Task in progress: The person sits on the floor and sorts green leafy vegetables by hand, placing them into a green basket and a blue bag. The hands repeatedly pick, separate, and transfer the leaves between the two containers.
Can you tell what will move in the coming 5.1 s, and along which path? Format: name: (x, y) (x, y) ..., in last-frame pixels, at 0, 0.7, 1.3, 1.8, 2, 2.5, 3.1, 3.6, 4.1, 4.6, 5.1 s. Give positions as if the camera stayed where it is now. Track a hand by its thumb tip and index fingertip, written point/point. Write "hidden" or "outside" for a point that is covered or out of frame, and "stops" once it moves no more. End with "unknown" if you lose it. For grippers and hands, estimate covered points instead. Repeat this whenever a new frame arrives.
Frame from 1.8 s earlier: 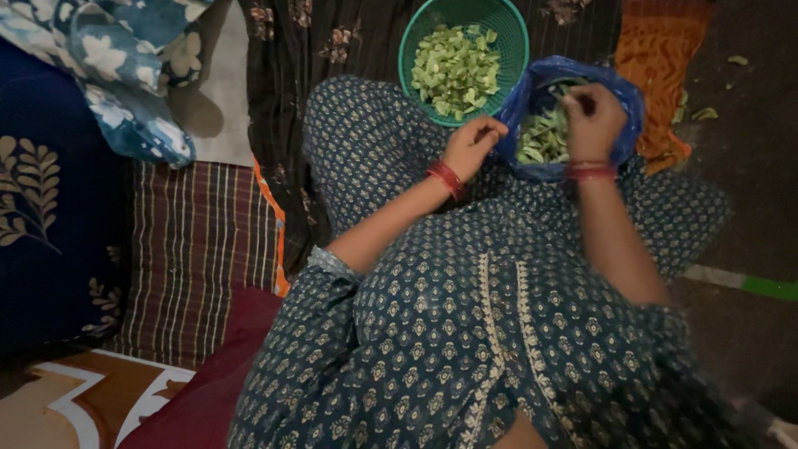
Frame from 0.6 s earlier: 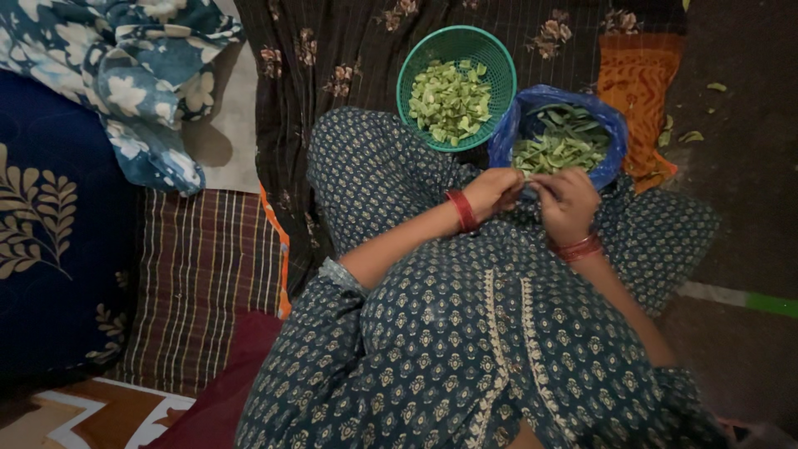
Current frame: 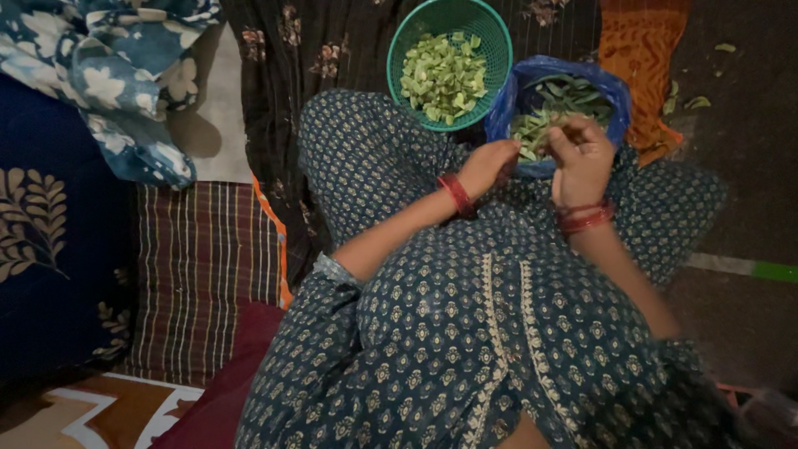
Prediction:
green bean pod: (547, 141) (538, 146) (531, 159) (585, 163) (588, 161) (534, 170) (530, 166) (530, 162) (532, 163) (480, 208) hidden
left hand: (513, 145)/(510, 165) (520, 151)/(528, 161) (519, 147)/(522, 163) (594, 143)/(603, 116) (596, 144)/(594, 138) (532, 172)/(518, 191) (524, 156)/(524, 167) (522, 155)/(529, 171) (525, 150)/(513, 172) (490, 193)/(460, 205) (475, 122)/(491, 134)
right hand: (555, 129)/(560, 122) (545, 137)/(552, 127) (538, 155)/(531, 146) (573, 155)/(576, 143) (575, 159)/(580, 153) (539, 174)/(538, 165) (525, 171)/(523, 161) (533, 161)/(541, 156) (541, 161)/(541, 164) (558, 187)/(548, 182) (543, 129)/(539, 119)

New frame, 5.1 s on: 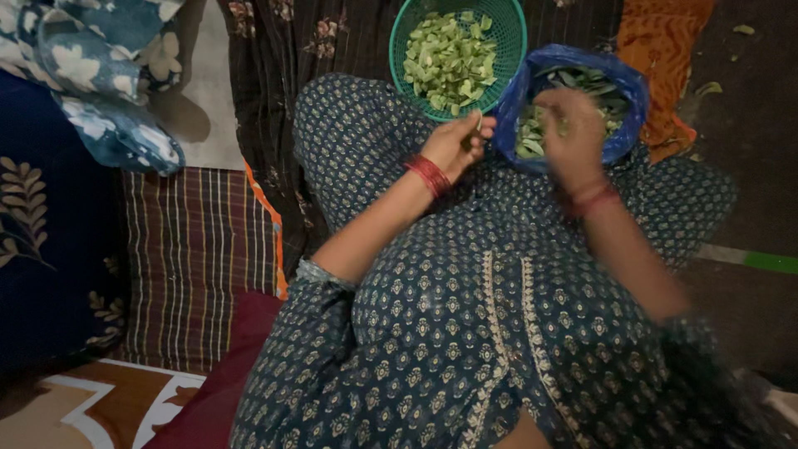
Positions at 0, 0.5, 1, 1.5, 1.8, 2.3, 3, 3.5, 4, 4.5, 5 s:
green bean pod: hidden hidden (531, 144) (516, 157) (521, 156) (537, 150) (555, 138) (569, 130) (536, 155) (533, 138) (639, 130)
left hand: (476, 108)/(492, 121) (458, 80)/(449, 35) (522, 117)/(518, 131) (505, 157)/(510, 166) (511, 150)/(512, 168) (512, 140)/(504, 153) (682, 128)/(734, 15) (547, 147)/(541, 143) (528, 163)/(520, 152) (530, 133)/(525, 143) (543, 113)/(534, 113)
right hand: (547, 117)/(543, 107) (576, 89)/(574, 84) (546, 149)/(546, 137) (535, 158)/(522, 149) (532, 156)/(525, 148) (543, 135)/(545, 133) (617, 135)/(608, 120) (600, 123)/(596, 117) (534, 164)/(538, 149) (535, 148)/(537, 138) (652, 118)/(649, 113)

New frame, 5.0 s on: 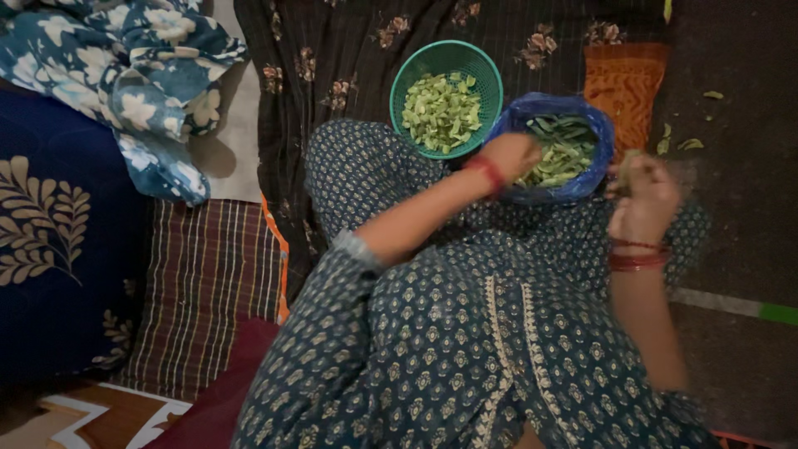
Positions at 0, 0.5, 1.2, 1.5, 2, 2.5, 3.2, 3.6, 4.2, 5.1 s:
green bean pod: (626, 170) (582, 172) (559, 163) (526, 183) (516, 189) (528, 183) (539, 167) (542, 173) (532, 181) (521, 189)
left hand: (538, 155)/(530, 155) (572, 160)/(568, 157) (516, 146)/(526, 156) (507, 171)/(513, 185) (514, 189)/(508, 206) (494, 153)/(506, 165) (508, 161)/(514, 164) (508, 170)/(512, 170) (611, 181)/(625, 150) (520, 192)/(511, 201)
right hand: (636, 159)/(633, 155) (572, 178)/(581, 170) (553, 164)/(557, 158) (530, 189)/(526, 174) (520, 190)/(518, 187) (527, 173)/(530, 168) (536, 169)/(540, 164) (542, 176)/(546, 169) (542, 195)/(544, 173) (524, 200)/(521, 192)

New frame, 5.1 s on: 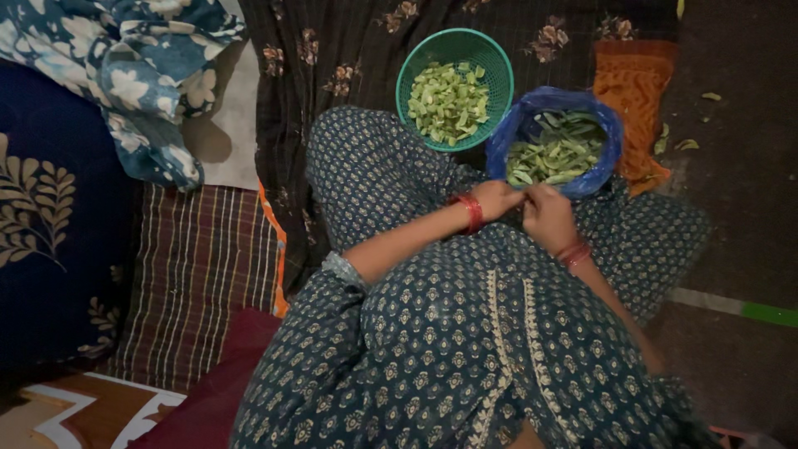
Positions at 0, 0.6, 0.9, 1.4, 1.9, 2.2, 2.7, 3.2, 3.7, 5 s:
green bean pod: (525, 192) (503, 180) (450, 106) hidden hidden hidden hidden hidden hidden hidden
green bean pod: hidden hidden hidden hidden (530, 171) (522, 184) (521, 186) (625, 158) hidden (535, 176)
left hand: (524, 194)/(515, 203) (502, 166)/(512, 176) (452, 106)/(456, 101) (466, 105)/(463, 85) (520, 170)/(520, 170) (517, 185)/(520, 187) (517, 182)/(518, 200) (507, 156)/(501, 161) (620, 168)/(644, 136) (524, 164)/(523, 174)
right hand: (528, 203)/(526, 194) (530, 195)/(524, 181) (572, 159)/(571, 150) (566, 131)/(567, 127) (529, 173)/(532, 162) (525, 190)/(525, 183) (529, 193)/(525, 185) (637, 156)/(646, 154) (600, 173)/(594, 159) (537, 177)/(542, 172)

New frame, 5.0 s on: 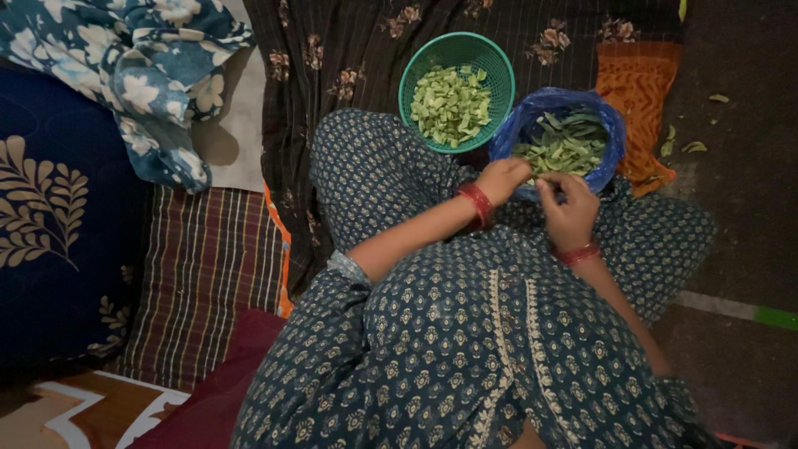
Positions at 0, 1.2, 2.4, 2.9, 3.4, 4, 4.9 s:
green bean pod: (537, 180) (550, 187) (487, 148) hidden hidden hidden hidden
green bean pod: hidden hidden hidden hidden (535, 165) (526, 179) (582, 164)
left hand: (527, 168)/(526, 177) (548, 195)/(535, 192) (483, 138)/(490, 145) (451, 110)/(447, 85) (538, 169)/(538, 165) (521, 178)/(519, 181) (492, 161)/(485, 178)
right hand: (539, 181)/(545, 175) (553, 196)/(553, 184) (572, 151)/(568, 141) (598, 137)/(590, 130) (539, 176)/(532, 156) (527, 180)/(533, 178) (584, 150)/(586, 150)

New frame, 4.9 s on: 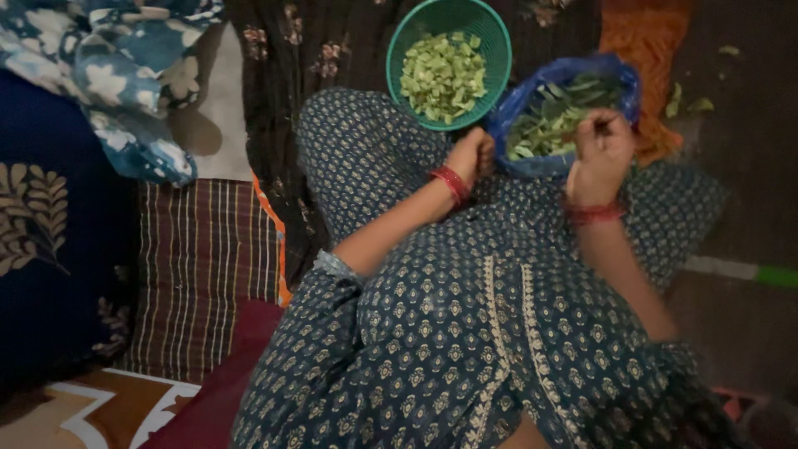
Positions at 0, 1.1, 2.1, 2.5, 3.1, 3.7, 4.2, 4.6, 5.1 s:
green bean pod: (581, 133) (533, 160) (553, 153) (561, 150) (504, 166) (532, 170) (514, 167) (510, 173) (509, 161)
left hand: (485, 133)/(478, 151) (521, 164)/(507, 168) (700, 143)/(761, 65) (539, 147)/(537, 141) (505, 176)/(494, 171) (463, 108)/(467, 117) (507, 160)/(503, 170) (510, 175)/(509, 177) (497, 152)/(499, 165)
right hand: (583, 118)/(585, 118) (523, 165)/(529, 156) (554, 156)/(552, 131) (547, 143)/(546, 139) (509, 176)/(506, 165) (520, 163)/(522, 156) (511, 176)/(510, 162) (512, 177)/(509, 170) (511, 169)/(507, 158)

